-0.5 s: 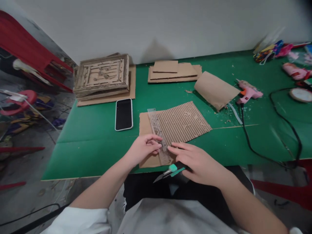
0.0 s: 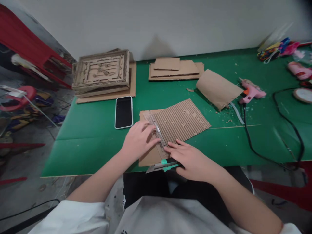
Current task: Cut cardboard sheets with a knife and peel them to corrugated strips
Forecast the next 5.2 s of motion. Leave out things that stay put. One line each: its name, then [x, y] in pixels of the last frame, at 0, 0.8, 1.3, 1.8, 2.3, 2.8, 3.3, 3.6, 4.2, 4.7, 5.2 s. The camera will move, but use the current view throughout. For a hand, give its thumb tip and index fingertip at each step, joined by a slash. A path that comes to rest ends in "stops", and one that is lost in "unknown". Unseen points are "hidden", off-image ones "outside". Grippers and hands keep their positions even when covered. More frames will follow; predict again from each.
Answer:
black and green utility knife: [169, 164] [173, 161] [171, 124] [167, 128] [167, 128] [164, 126] [165, 123] [159, 125] [157, 125] stops
left hand: [160, 141]/[155, 131] [162, 145]/[156, 125] [162, 146]/[157, 126] [162, 145]/[157, 126] [161, 147]/[157, 126] [156, 145]/[155, 127] [149, 132]/[155, 127] stops
right hand: [180, 166]/[168, 158] [181, 164]/[165, 153] [171, 133]/[170, 118] [167, 140]/[167, 122] [167, 133]/[166, 122] [167, 131]/[163, 119] [169, 130]/[165, 115] [164, 131]/[158, 116] [162, 131]/[157, 117] stops

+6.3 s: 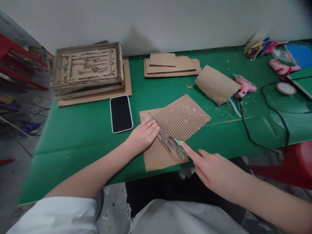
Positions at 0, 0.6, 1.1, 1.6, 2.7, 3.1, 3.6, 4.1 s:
clear plastic ruler: [165, 138] [164, 140] [154, 140] [157, 142] [160, 142] stops
black and green utility knife: [184, 149] [202, 157] [183, 152] [182, 148] [177, 143] [171, 136] [164, 130] [162, 128]
left hand: [155, 132]/[160, 129] [154, 133]/[160, 129] [146, 134]/[154, 129] [149, 136]/[156, 131] [152, 138]/[159, 132] stops
right hand: [198, 164]/[182, 143] [215, 173]/[199, 150] [194, 162]/[181, 143] [191, 156]/[180, 137] [187, 152]/[175, 134] [179, 144]/[169, 128] [170, 135]/[162, 120] [168, 134]/[160, 119]

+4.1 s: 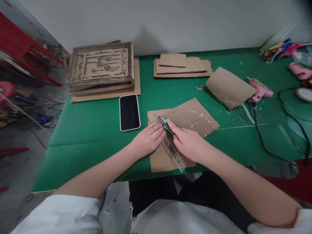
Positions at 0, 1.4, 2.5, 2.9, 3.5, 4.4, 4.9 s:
clear plastic ruler: [168, 143] [169, 143] [168, 143] [169, 144] [168, 143] [168, 143] [156, 136]
black and green utility knife: [170, 129] [173, 137] [181, 148] [185, 155] [189, 160] [202, 175] [223, 151]
left hand: [161, 138]/[166, 133] [162, 137]/[167, 133] [162, 138]/[167, 135] [162, 138]/[168, 135] [162, 138]/[168, 135] [162, 137]/[167, 134] [149, 128]/[159, 124]
right hand: [176, 136]/[169, 120] [181, 143]/[172, 126] [187, 158]/[177, 138] [193, 166]/[181, 144] [197, 172]/[184, 148] [208, 187]/[193, 159] [221, 159]/[210, 137]

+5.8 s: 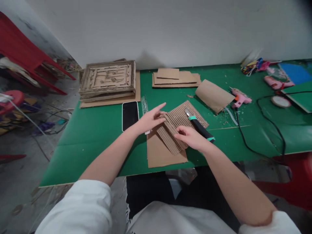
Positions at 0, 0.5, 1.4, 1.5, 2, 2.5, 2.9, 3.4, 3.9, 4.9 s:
black and green utility knife: [199, 127] [199, 127] [199, 127] [199, 127] [199, 127] [199, 127] [199, 127] [199, 127] [199, 127] [220, 137]
corrugated cardboard sheet: [181, 124] [188, 129] [188, 129] [188, 130] [189, 132] [191, 130] [194, 133] [201, 136] [200, 136] [198, 133]
narrow corrugated cardboard strip: [170, 132] [186, 131] [187, 135] [186, 137] [187, 139] [181, 133] [177, 145] [183, 152] [184, 153] [177, 141]
left hand: [162, 119]/[165, 103] [175, 123]/[176, 102] [177, 128]/[180, 115] [176, 127]/[180, 115] [176, 127]/[178, 116] [174, 126]/[176, 120] [182, 131]/[188, 130] [191, 148]/[195, 132] [192, 152]/[194, 132] [186, 148]/[182, 147]
right hand: [176, 135]/[179, 137] [175, 118]/[176, 120] [174, 120]/[175, 125] [174, 121]/[174, 124] [174, 126]/[181, 127] [183, 144]/[190, 143] [189, 155]/[186, 148] [192, 160]/[189, 155] [192, 162]/[190, 157] [218, 143]/[213, 130]

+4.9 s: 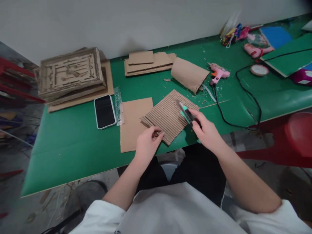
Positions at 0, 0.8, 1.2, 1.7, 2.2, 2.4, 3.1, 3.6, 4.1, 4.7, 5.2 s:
black and green utility knife: [189, 116] [170, 136] [168, 136] [170, 137] [172, 140] [172, 142] [169, 149] [169, 157] [185, 140] [182, 117] [186, 105]
corrugated cardboard sheet: [171, 116] [167, 111] [169, 112] [172, 114] [172, 113] [175, 115] [177, 117] [180, 120] [187, 138] [185, 124] [183, 117]
narrow corrugated cardboard strip: [153, 129] [150, 126] [151, 127] [151, 128] [152, 126] [153, 126] [154, 125] [155, 125] [150, 123] [143, 116] [132, 110]
left hand: [163, 134]/[159, 134] [154, 128]/[147, 122] [155, 128]/[148, 122] [155, 129]/[148, 122] [158, 130]/[149, 119] [159, 131]/[150, 118] [158, 132]/[152, 118] [159, 132]/[154, 119] [155, 129]/[149, 115] [151, 127]/[136, 109] [143, 118]/[143, 111]
right hand: [192, 123]/[187, 111] [176, 142]/[166, 130] [175, 140]/[165, 129] [178, 141]/[167, 130] [181, 145]/[170, 134] [180, 147]/[169, 135] [174, 157]/[167, 140] [176, 169]/[170, 150] [185, 147]/[184, 130] [185, 123]/[179, 109] [187, 109]/[185, 97]

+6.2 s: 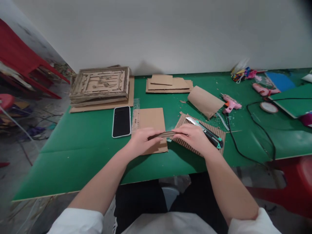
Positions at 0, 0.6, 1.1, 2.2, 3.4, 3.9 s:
clear plastic ruler: [136, 116] [136, 116] [136, 116] [136, 116] [136, 116] [144, 115]
flat square cardboard sheet: [150, 128] [150, 128] [150, 128] [150, 128] [159, 135] [165, 139]
narrow corrugated cardboard strip: [165, 135] [164, 138] [165, 137] [172, 125] [192, 142] [169, 117]
left hand: [162, 139]/[164, 132] [166, 143]/[167, 133] [165, 141]/[166, 135] [164, 135]/[165, 135] [174, 158]/[172, 143] [155, 138]/[152, 126]
right hand: [175, 136]/[172, 132] [172, 138]/[170, 135] [173, 139]/[168, 135] [185, 129]/[185, 119] [192, 147]/[195, 138] [173, 119]/[174, 121]

